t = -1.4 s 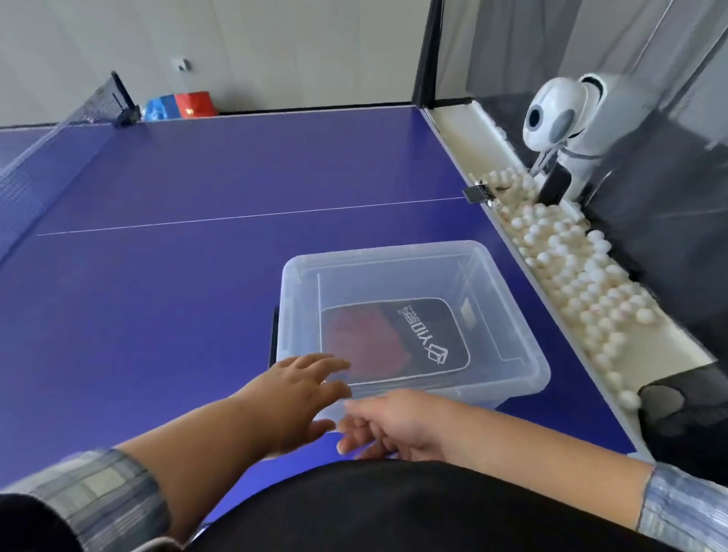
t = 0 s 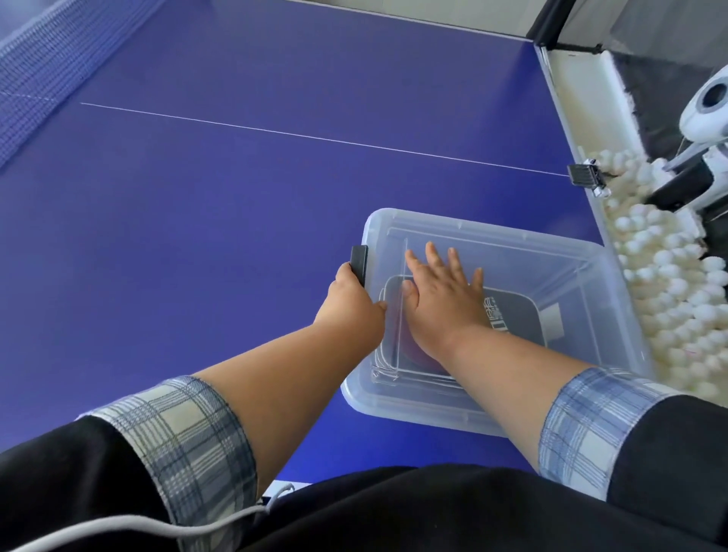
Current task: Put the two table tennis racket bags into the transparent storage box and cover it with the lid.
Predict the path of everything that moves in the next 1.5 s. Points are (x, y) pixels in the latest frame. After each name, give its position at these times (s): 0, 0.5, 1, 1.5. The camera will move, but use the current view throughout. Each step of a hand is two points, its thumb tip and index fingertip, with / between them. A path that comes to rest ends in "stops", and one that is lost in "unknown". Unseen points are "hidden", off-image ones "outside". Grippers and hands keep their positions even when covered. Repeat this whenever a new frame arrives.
black box latch: (358, 266) (356, 285) stops
black box latch: hidden hidden (639, 346) (640, 329)
left hand: (383, 299)/(360, 274) (399, 323)/(447, 270) (606, 356)/(599, 307) (616, 356)/(606, 304)
right hand: (409, 277)/(410, 248) (449, 288)/(446, 263) (666, 355)/(656, 353) (628, 344)/(638, 330)

